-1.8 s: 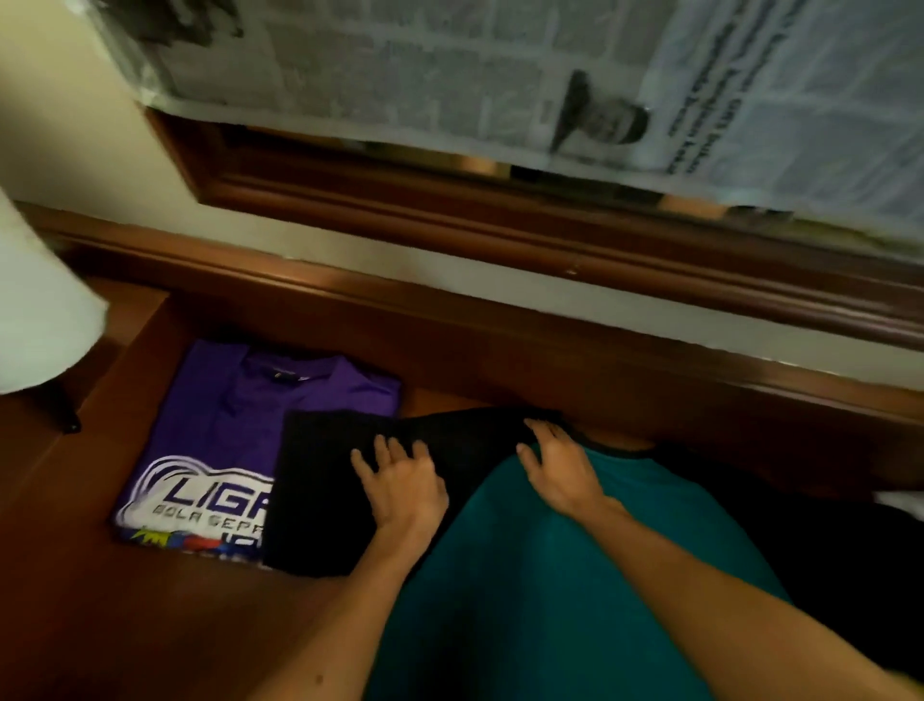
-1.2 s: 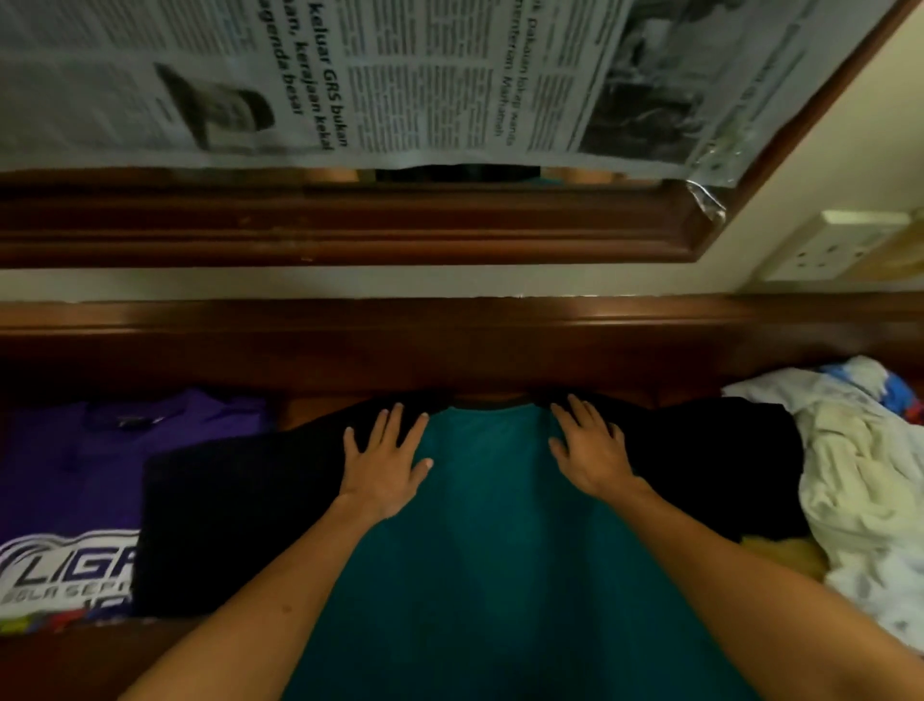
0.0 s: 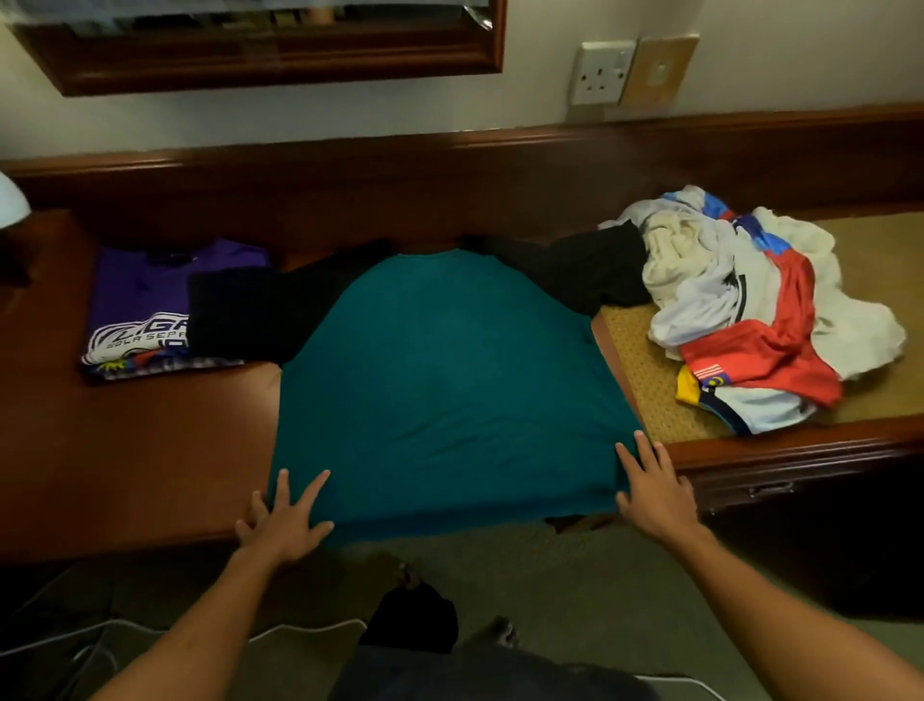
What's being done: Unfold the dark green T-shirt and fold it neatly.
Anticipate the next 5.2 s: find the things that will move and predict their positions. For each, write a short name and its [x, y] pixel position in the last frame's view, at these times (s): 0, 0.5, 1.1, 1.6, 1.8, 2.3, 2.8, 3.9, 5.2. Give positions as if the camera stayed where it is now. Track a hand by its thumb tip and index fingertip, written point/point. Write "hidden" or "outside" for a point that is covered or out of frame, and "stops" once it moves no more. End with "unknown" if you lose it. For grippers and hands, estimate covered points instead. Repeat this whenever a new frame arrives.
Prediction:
dark green T-shirt with black sleeves: [450, 390] [456, 397] [456, 397] [449, 387] [450, 392] [451, 393] [484, 403] [503, 393] [502, 393]
left hand: [332, 520]/[326, 470] [288, 462]/[293, 435] [249, 386]/[288, 365] [270, 389]/[299, 368] [276, 384]/[303, 365] [272, 348]/[289, 357] [374, 312]/[383, 326] [356, 492]/[356, 500] [372, 516]/[363, 474]
right hand: [616, 493]/[620, 442] [463, 540]/[480, 500] [248, 568]/[291, 557] [286, 547]/[294, 542] [291, 547]/[298, 544] [299, 566]/[311, 558] [405, 554]/[385, 543] [450, 478]/[460, 489] [443, 507]/[453, 520]

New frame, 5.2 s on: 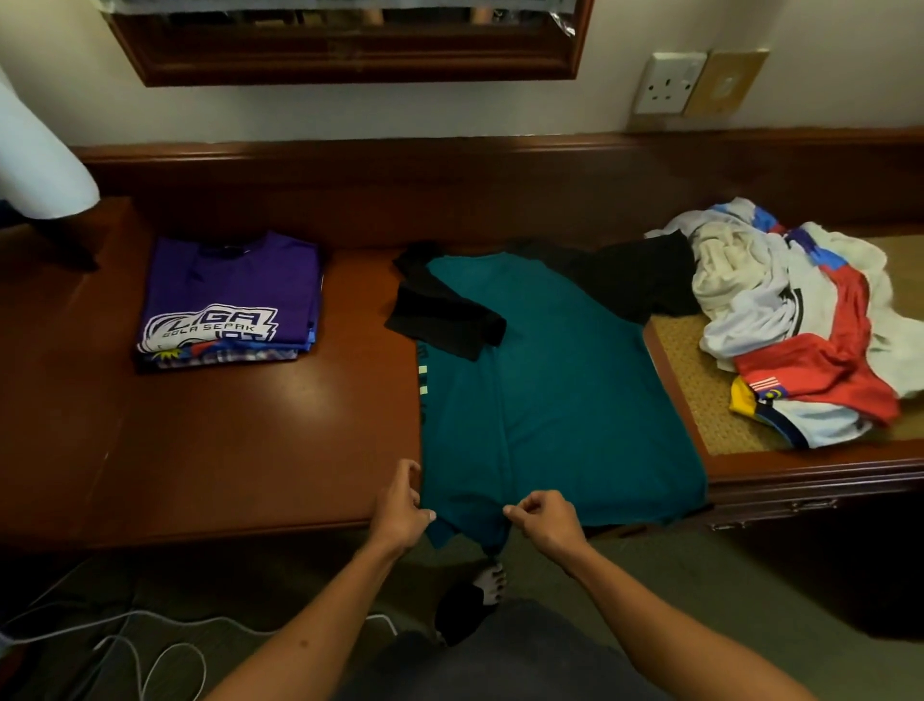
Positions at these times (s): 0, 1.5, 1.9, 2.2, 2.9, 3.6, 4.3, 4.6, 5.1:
dark green T-shirt with black sleeves: [546, 397] [536, 366] [539, 319] [537, 335] [536, 343] [529, 339] [540, 325] [532, 339] [517, 342]
left hand: [431, 515]/[423, 472] [421, 309]/[388, 295] [462, 231]/[453, 234] [494, 210]/[494, 207] [441, 259]/[435, 257] [522, 239]/[514, 246] [480, 226]/[484, 234] [425, 252]/[428, 254] [431, 311]/[422, 305]
right hand: [504, 508]/[514, 522] [500, 347]/[468, 319] [509, 314]/[505, 307] [542, 322]/[536, 311] [553, 292]/[563, 285] [543, 306]/[557, 299] [485, 318]/[478, 287] [453, 345]/[435, 330] [426, 279]/[412, 271]

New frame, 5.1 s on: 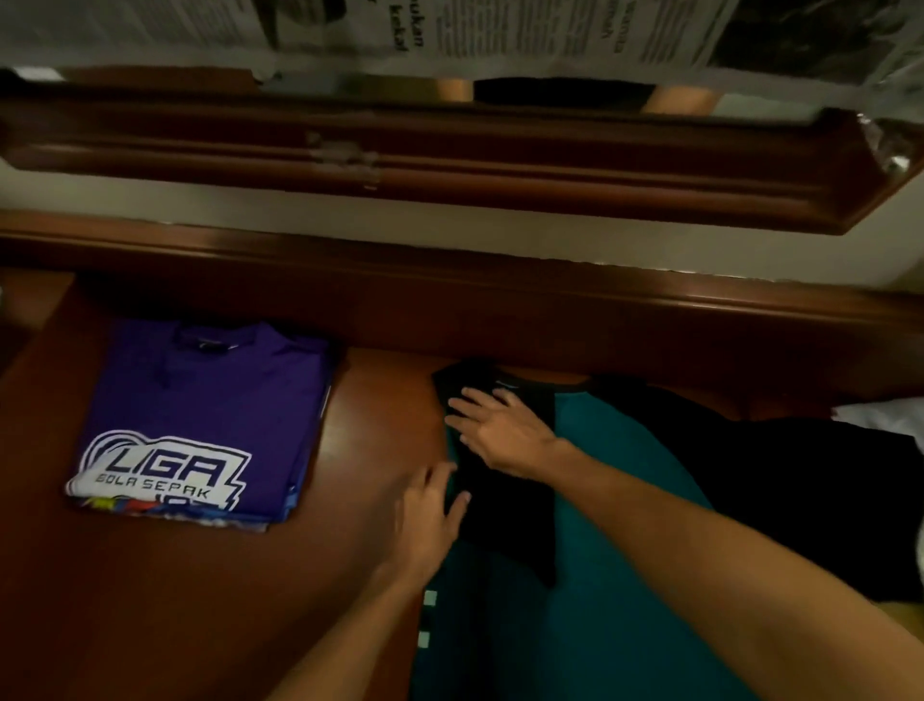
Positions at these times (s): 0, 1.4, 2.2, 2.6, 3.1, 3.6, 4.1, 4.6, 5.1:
dark green T-shirt with black sleeves: [585, 593] outside outside outside outside outside outside [537, 694] outside
left hand: [464, 491]/[453, 469] outside outside [819, 650]/[802, 620] [832, 571]/[815, 580] [673, 531]/[673, 540] [562, 540]/[559, 516] outside outside
right hand: [466, 434]/[449, 408] outside outside outside outside outside outside outside outside

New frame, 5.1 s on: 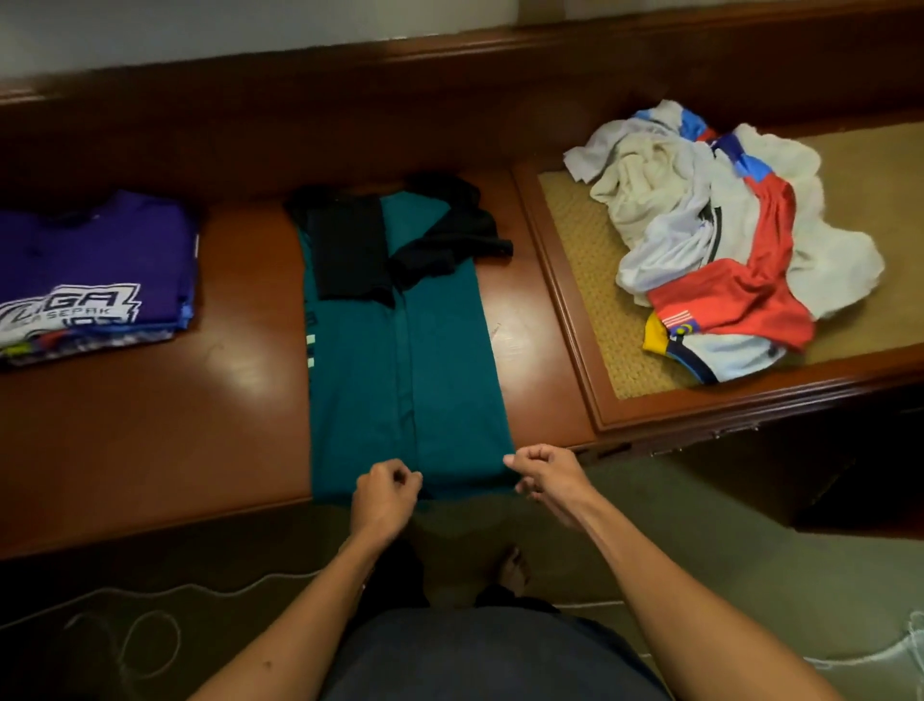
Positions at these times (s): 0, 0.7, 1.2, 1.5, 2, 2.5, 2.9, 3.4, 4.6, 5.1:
dark green T-shirt with black sleeves: [404, 354] [407, 352] [404, 332] [399, 315] [404, 313] [403, 322] [405, 321] [409, 326] [403, 333] [408, 346]
left hand: [419, 472]/[416, 489] [420, 407]/[417, 416] [410, 269]/[407, 262] [436, 251]/[422, 232] [403, 217]/[388, 234] [324, 249]/[340, 259] [333, 231]/[330, 234] [338, 196]/[329, 208] [418, 167]/[411, 172] [399, 190]/[406, 182]
right hand: [505, 463]/[513, 466] [513, 382]/[520, 389] [500, 273]/[513, 245] [478, 207]/[476, 207] [450, 181]/[446, 178] [449, 199]/[445, 191] [368, 215]/[371, 218] [320, 272]/[342, 263] [439, 248]/[439, 267] [421, 250]/[433, 261]

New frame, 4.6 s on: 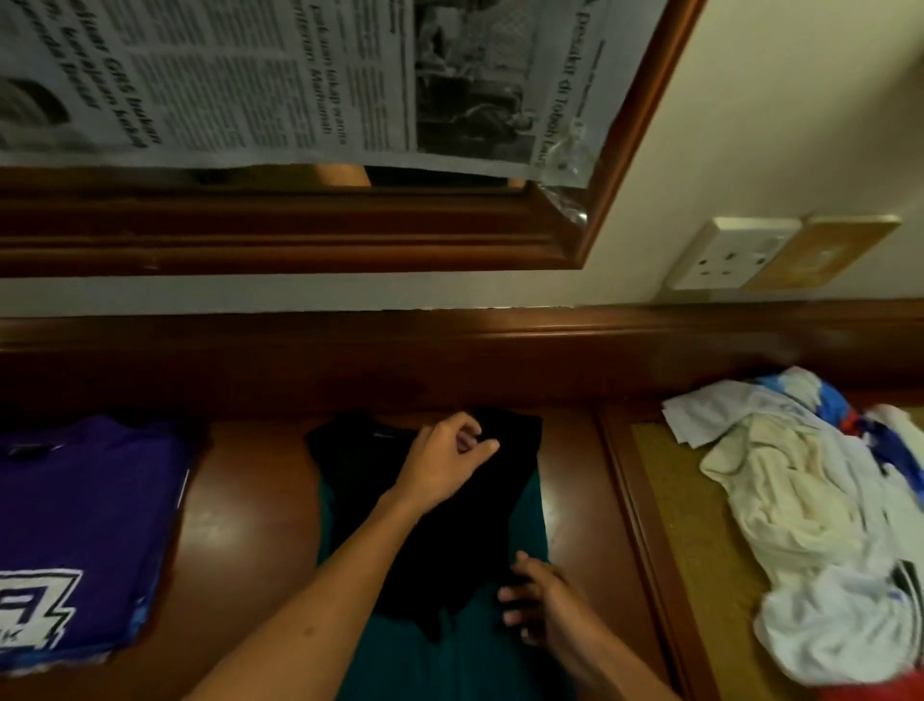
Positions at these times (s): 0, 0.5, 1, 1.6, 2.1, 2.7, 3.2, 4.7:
dark green T-shirt with black sleeves: [436, 614] [438, 617] [435, 617] [441, 606] [441, 606] [441, 600] outside [440, 622]
left hand: [497, 442]/[483, 437] [461, 446]/[468, 428] [503, 427]/[507, 419] [400, 628]/[412, 593] outside outside outside outside
right hand: [512, 556]/[508, 577] [484, 545]/[500, 567] [499, 556]/[508, 562] [552, 697]/[561, 685] outside outside outside outside

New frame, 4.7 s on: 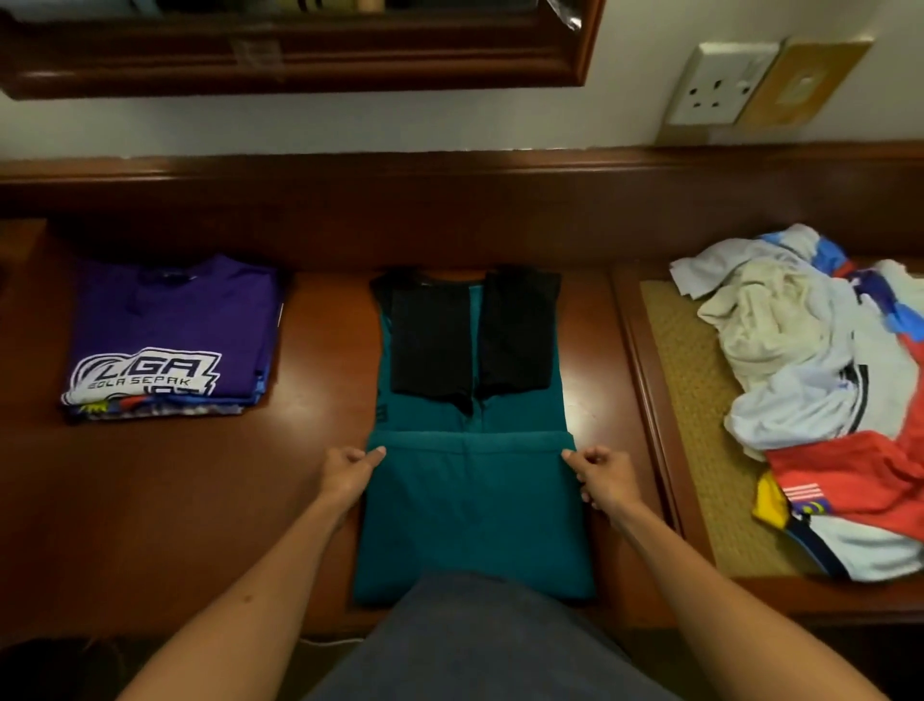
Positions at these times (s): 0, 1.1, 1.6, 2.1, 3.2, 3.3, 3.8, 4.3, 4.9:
dark green T-shirt with black sleeves: [472, 441] [479, 435] [478, 434] [474, 435] [475, 387] [475, 387] [471, 388] [487, 358] [509, 357]
left hand: [382, 450]/[370, 467] [349, 605]/[353, 613] [361, 669]/[377, 615] [353, 651]/[360, 603] [362, 325]/[362, 323] [370, 298]/[368, 299] [384, 275]/[374, 281] [383, 394]/[379, 406] [346, 396]/[351, 399]
right hand: [567, 455]/[575, 470] [594, 607]/[598, 615] [583, 650]/[572, 602] [584, 648]/[575, 604] [574, 319]/[576, 320] [567, 293]/[569, 296] [539, 268]/[550, 270] [379, 349]/[367, 328] [396, 339]/[392, 326]

